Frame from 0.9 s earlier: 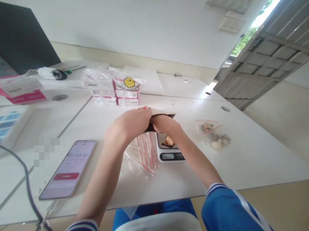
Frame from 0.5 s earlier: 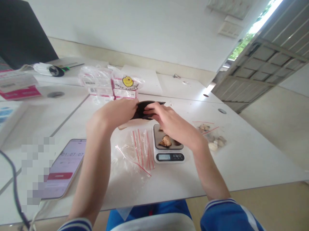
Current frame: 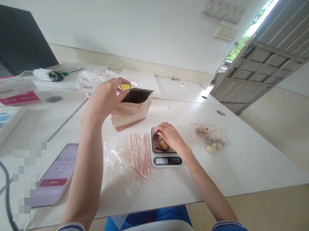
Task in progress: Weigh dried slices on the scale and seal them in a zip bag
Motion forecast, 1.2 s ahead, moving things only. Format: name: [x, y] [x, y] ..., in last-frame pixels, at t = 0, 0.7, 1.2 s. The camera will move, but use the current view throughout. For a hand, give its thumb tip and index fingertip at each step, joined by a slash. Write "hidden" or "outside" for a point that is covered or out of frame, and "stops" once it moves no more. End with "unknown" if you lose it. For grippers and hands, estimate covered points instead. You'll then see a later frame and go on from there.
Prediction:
left hand: [128, 89]/[130, 85] [142, 87]/[147, 87] unknown
right hand: [159, 132]/[156, 134] [174, 143]/[170, 144] [180, 157]/[175, 157]

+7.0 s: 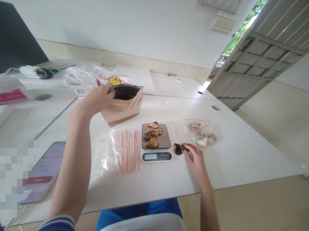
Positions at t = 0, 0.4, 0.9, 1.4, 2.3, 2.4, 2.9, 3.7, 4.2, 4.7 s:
brown paper pouch: hidden [126, 106] [125, 105] [121, 100] [117, 98] stops
clear zip bag with red seal: hidden hidden hidden hidden hidden hidden [123, 142] [130, 140] [132, 141] [131, 143]
tan dried slice with dark rind: [185, 148] [176, 139] [162, 140] [162, 140] [162, 140] [162, 140] [162, 140] [162, 140] hidden hidden
right hand: [186, 151]/[183, 146] [179, 142]/[178, 140] [171, 148]/[167, 140] [181, 150]/[176, 144] [150, 177]/[139, 173] [135, 178]/[128, 169] [143, 139]/[144, 140] [168, 142]/[166, 141] [152, 131]/[147, 128] [154, 139]/[154, 131]

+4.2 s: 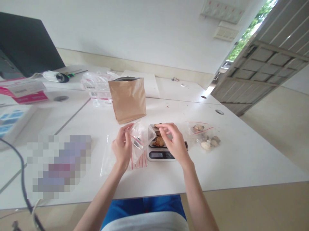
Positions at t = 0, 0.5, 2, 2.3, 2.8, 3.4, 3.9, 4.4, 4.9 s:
clear zip bag with red seal: [141, 139] [140, 140] [142, 140] [141, 140] [140, 143] [141, 142] [137, 143] [134, 139] [141, 147]
bunch of brown dried slices: [158, 139] [161, 132] [164, 131] [157, 128] [143, 134] [140, 133] [136, 136] [136, 143] [143, 149]
left hand: [127, 129]/[132, 126] [126, 133]/[130, 126] [128, 135]/[132, 128] [128, 134]/[132, 128] [128, 134]/[131, 128] [127, 134]/[131, 128] [123, 132]/[128, 128] [118, 133]/[122, 128] [124, 142]/[126, 135]
right hand: [160, 130]/[155, 127] [161, 137]/[161, 130] [160, 130]/[159, 127] [155, 118]/[152, 121] [135, 133]/[138, 139] [130, 118]/[130, 122] [128, 127]/[131, 125] [140, 147]/[147, 129] [154, 146]/[153, 145]

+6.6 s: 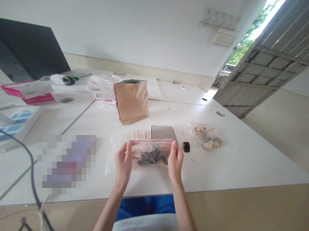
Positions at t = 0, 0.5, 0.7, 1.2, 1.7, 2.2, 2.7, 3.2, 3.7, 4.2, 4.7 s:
clear zip bag with red seal: [151, 153] [153, 155] [149, 156] [152, 156] [153, 155] [153, 154] [154, 155] [155, 158] stops
left hand: [132, 140]/[138, 144] [138, 144]/[139, 146] [135, 144]/[135, 149] [142, 146]/[142, 148] [143, 145]/[142, 147] [142, 143]/[142, 147] [145, 148]/[144, 146] [148, 148]/[148, 151] stops
right hand: [174, 141]/[163, 146] [172, 144]/[166, 147] [169, 145]/[164, 148] [164, 148]/[163, 148] [167, 147]/[164, 145] [168, 144]/[163, 147] [164, 150]/[161, 143] [164, 148]/[162, 148] [162, 150]/[159, 148] [163, 149]/[161, 150] [164, 147]/[162, 149]

